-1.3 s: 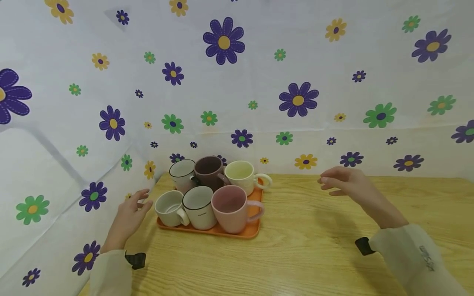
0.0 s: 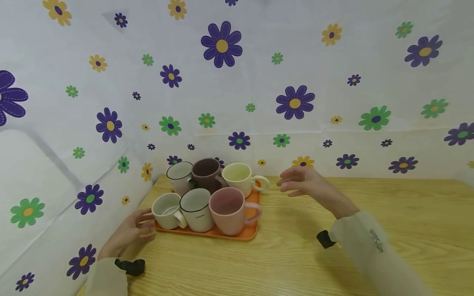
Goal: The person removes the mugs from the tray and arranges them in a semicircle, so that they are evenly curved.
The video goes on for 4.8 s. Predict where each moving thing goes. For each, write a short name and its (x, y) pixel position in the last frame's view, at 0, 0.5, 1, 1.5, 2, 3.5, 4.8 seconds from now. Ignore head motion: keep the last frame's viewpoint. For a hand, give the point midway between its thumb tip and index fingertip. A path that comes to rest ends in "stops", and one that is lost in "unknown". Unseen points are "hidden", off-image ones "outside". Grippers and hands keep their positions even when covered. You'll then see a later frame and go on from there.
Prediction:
pink mug: (228, 211) (228, 211) (228, 211) (228, 211) (228, 212) (233, 202) (264, 192)
right hand: (281, 181) (268, 186) (259, 192) (251, 197) (245, 203) (251, 195) (282, 187)

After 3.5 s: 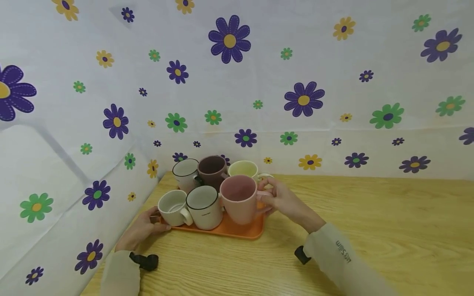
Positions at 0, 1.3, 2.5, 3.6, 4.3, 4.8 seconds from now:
pink mug: (239, 200) (271, 191) (290, 197) (299, 204) (304, 207) (303, 207)
right hand: (258, 193) (290, 186) (309, 190) (319, 200) (322, 205) (322, 205)

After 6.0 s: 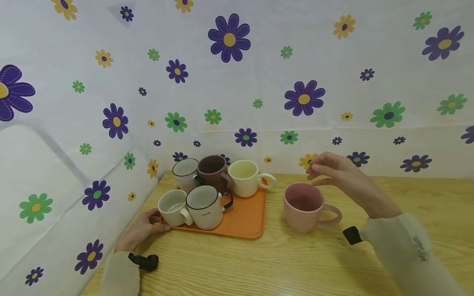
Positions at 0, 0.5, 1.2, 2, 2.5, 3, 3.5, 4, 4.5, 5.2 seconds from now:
right hand: (309, 166) (286, 164) (261, 169) (245, 177) (240, 182) (237, 185) (234, 187) (229, 193) (228, 200) (224, 201)

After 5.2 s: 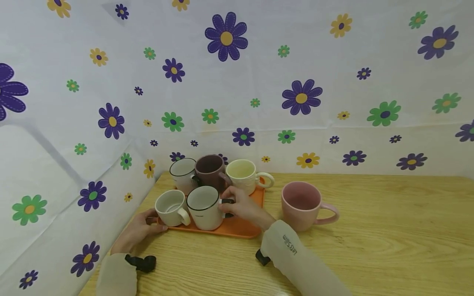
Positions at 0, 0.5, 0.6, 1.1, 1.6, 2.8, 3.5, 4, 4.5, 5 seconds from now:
white mug with black rim and lettering: (205, 208) (207, 206) (208, 204) (210, 195) (213, 188) (239, 170) (260, 161) (271, 158) (284, 156) (294, 157)
right hand: (222, 201) (224, 197) (225, 196) (228, 188) (232, 181) (259, 164) (279, 155) (290, 154) (303, 152) (311, 154)

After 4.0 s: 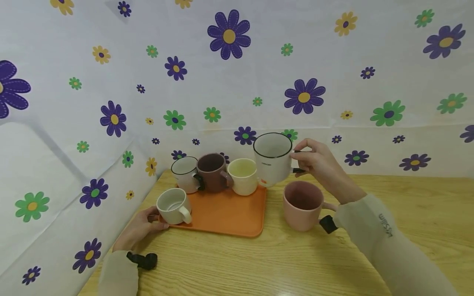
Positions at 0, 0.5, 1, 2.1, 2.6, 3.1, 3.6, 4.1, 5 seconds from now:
white mug with black rim and lettering: (273, 158) (285, 155) (293, 157) (303, 169) (304, 175) (307, 178) (307, 179) stops
right hand: (292, 153) (305, 152) (314, 154) (322, 168) (323, 178) (324, 185) (325, 188) (325, 190) (324, 187)

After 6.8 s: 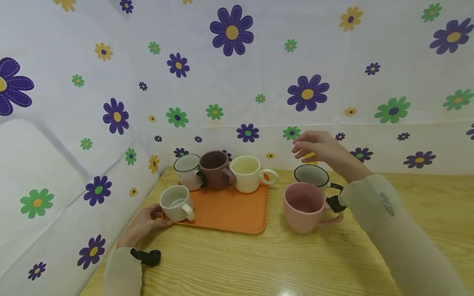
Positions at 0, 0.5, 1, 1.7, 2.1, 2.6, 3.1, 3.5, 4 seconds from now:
right hand: (293, 144) (271, 148) (255, 152) (239, 165) (231, 173) (223, 186) (214, 195) (208, 199) (198, 204)

